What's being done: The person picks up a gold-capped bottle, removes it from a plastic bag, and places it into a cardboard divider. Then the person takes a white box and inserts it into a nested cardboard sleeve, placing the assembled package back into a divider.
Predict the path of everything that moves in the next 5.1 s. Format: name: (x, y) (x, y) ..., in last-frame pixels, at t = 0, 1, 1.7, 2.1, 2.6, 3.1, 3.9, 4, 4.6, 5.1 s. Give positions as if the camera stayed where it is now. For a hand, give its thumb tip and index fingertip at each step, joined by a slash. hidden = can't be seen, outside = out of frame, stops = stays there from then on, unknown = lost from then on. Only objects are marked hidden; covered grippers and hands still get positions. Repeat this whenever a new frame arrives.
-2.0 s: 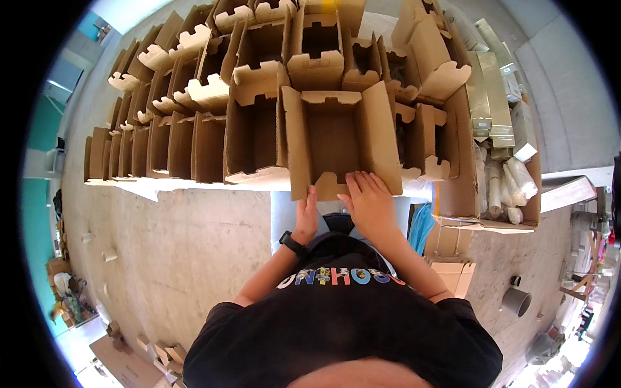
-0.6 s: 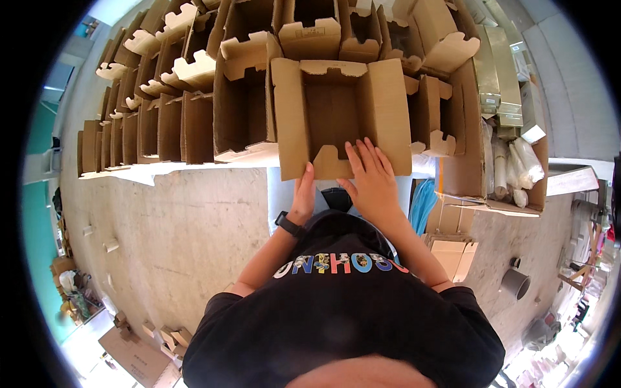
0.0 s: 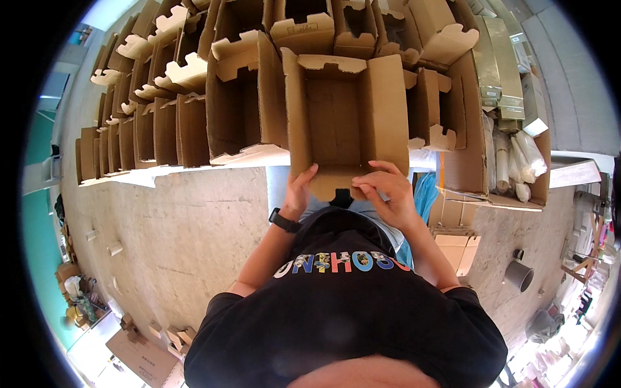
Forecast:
brown cardboard box with notched flaps: (340, 118) (339, 116) (336, 120) (318, 114) (321, 117) (326, 118) (341, 114) stops
long gold product box: (507, 68) (507, 68) (507, 68) (507, 68) (507, 68) (537, 88) (343, 139) (335, 133) (327, 131) (327, 131)
left hand: (309, 166)/(312, 153) (312, 162)/(310, 149) (300, 161)/(299, 149) (298, 161)/(297, 148) (300, 163)/(300, 152) (306, 164)/(306, 152) (314, 163)/(307, 142) stops
right hand: (360, 191)/(357, 179) (359, 107)/(358, 68) (351, 112)/(352, 81) (407, 119)/(416, 86) (495, 97)/(520, 86) (550, 130)/(546, 129) (350, 166)/(363, 116) (342, 161)/(353, 116) (341, 158)/(347, 121) (342, 106)/(354, 60)

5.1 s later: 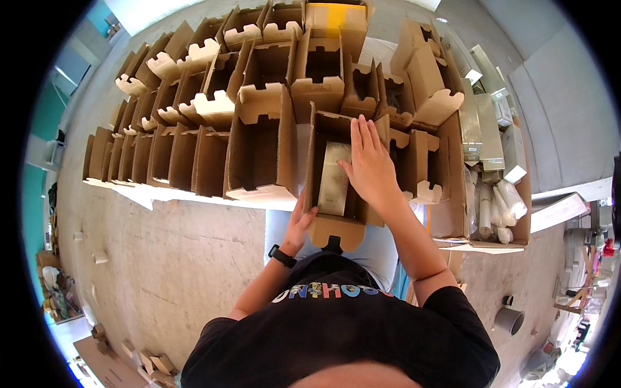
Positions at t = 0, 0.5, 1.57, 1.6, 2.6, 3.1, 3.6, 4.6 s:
left hand: (314, 210)/(308, 192) (316, 210)/(310, 191) (316, 203)/(312, 181) (316, 203)/(312, 181) (313, 203)/(312, 181) (318, 207)/(313, 181) (302, 200)/(314, 183) (295, 205)/(307, 201)
right hand: (343, 161)/(358, 122) (353, 175)/(356, 144) (351, 174)/(355, 146) (349, 174)/(354, 147) (362, 210)/(384, 187) (350, 218)/(373, 194) (322, 219)/(350, 192) (393, 228)/(408, 169)

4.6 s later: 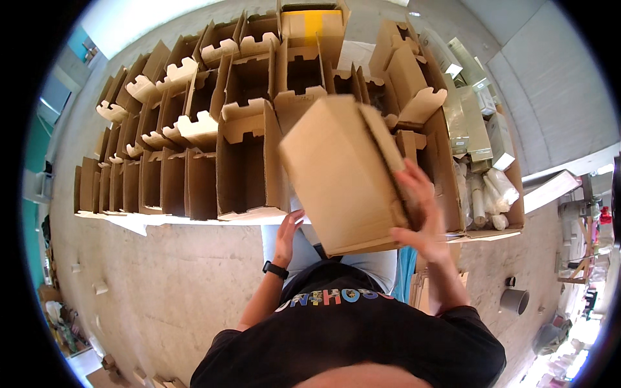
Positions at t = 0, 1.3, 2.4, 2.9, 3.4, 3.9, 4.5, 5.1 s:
brown cardboard box with notched flaps: (347, 175) (366, 9) (359, 48) stops
cardboard box with yellow tape: (313, 26) (313, 26) (319, 28) (327, 9) outside (387, 115) (343, 140) (326, 160)
left hand: (290, 217)/(302, 211) (299, 226)/(308, 222) (298, 223)/(310, 222) (299, 223)/(309, 221) (305, 223)/(307, 215) (307, 222)/(305, 210) (311, 227)/(311, 212) (305, 232)/(294, 216)
right hand: (393, 232)/(401, 172) (365, 9)/outside (338, 47)/(337, 39) (341, 28)/(347, 28) (396, 11)/outside (433, 180)/(427, 155) (385, 196)/(380, 173) (333, 200)/(343, 174)

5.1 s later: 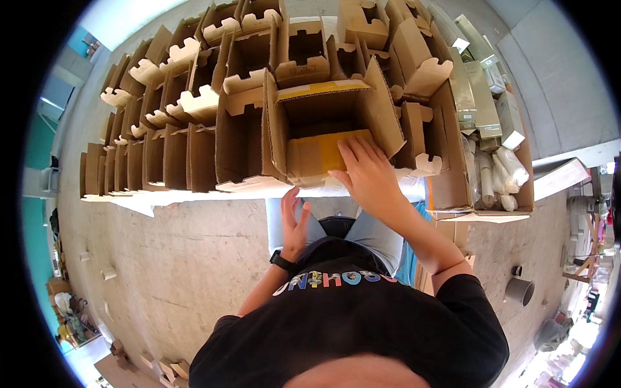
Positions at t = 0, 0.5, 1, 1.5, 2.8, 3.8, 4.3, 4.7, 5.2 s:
cardboard box with yellow tape: (328, 128) (329, 132) (329, 144) (330, 144) (318, 146) stops
long white product box: (510, 121) (510, 121) (510, 121) (510, 121) (509, 117) (508, 125) (506, 123) (508, 122) (544, 137)
left hand: (307, 205)/(296, 189) (286, 185)/(286, 172) (284, 190)/(289, 178) (289, 180)/(291, 167) (283, 182)/(282, 171) stops
right hand: (335, 169)/(345, 142) (321, 148)/(332, 128) (348, 206)/(344, 198) (350, 221)/(347, 215) (509, 130)/(521, 130) (523, 143)/(532, 144) (499, 139)/(521, 138) (499, 137)/(524, 139) (542, 150)/(535, 139)

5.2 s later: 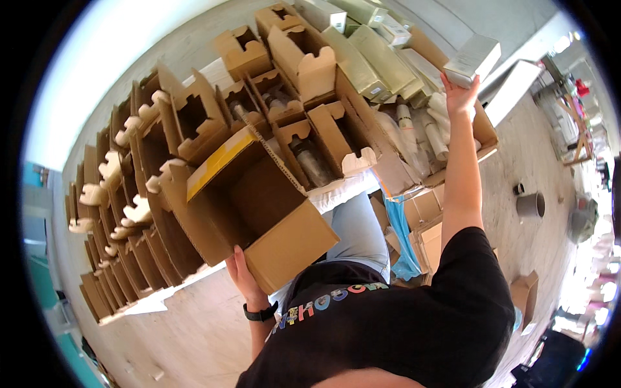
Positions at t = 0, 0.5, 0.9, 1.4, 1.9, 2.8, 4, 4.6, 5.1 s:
cardboard box with yellow tape: (250, 202) (255, 195) (254, 198) (257, 190) (258, 189) (253, 195) (255, 190) (251, 194) (251, 194)
long white product box: (473, 60) (467, 11) (282, 170) (218, 246) (223, 225) stops
right hand: (477, 75)/(465, 66) (492, 63)/(470, 34) (401, 187)/(364, 109) (283, 230)/(253, 203) (263, 224)/(250, 185) (258, 202)/(239, 167) (268, 211)/(258, 178) (291, 217)/(263, 198) (337, 210)/(307, 207)

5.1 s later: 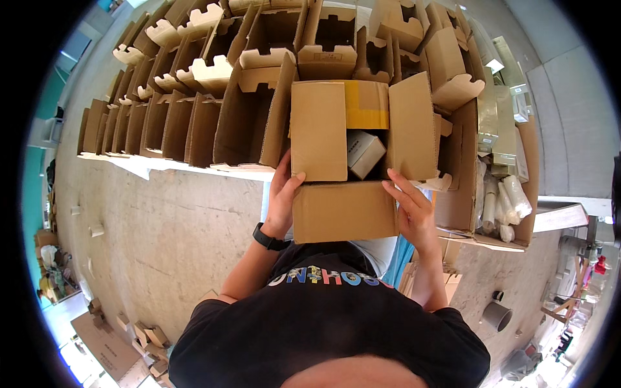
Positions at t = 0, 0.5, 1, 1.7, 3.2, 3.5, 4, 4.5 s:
cardboard box with yellow tape: (344, 136) (345, 135) (345, 131) (345, 128) (349, 122) (349, 124) (348, 129) (347, 132)
left hand: (302, 174)/(297, 150) (300, 174)/(295, 150) (275, 169)/(293, 148) (302, 172)/(293, 152) (307, 161)/(293, 140) (306, 166)/(298, 146) stops
right hand: (403, 204)/(388, 184) (382, 190)/(411, 172) (374, 181)/(420, 166) (375, 177)/(414, 159) (394, 165)/(429, 146) (395, 167)/(425, 147) (384, 178)/(412, 155) (345, 192)/(355, 152)

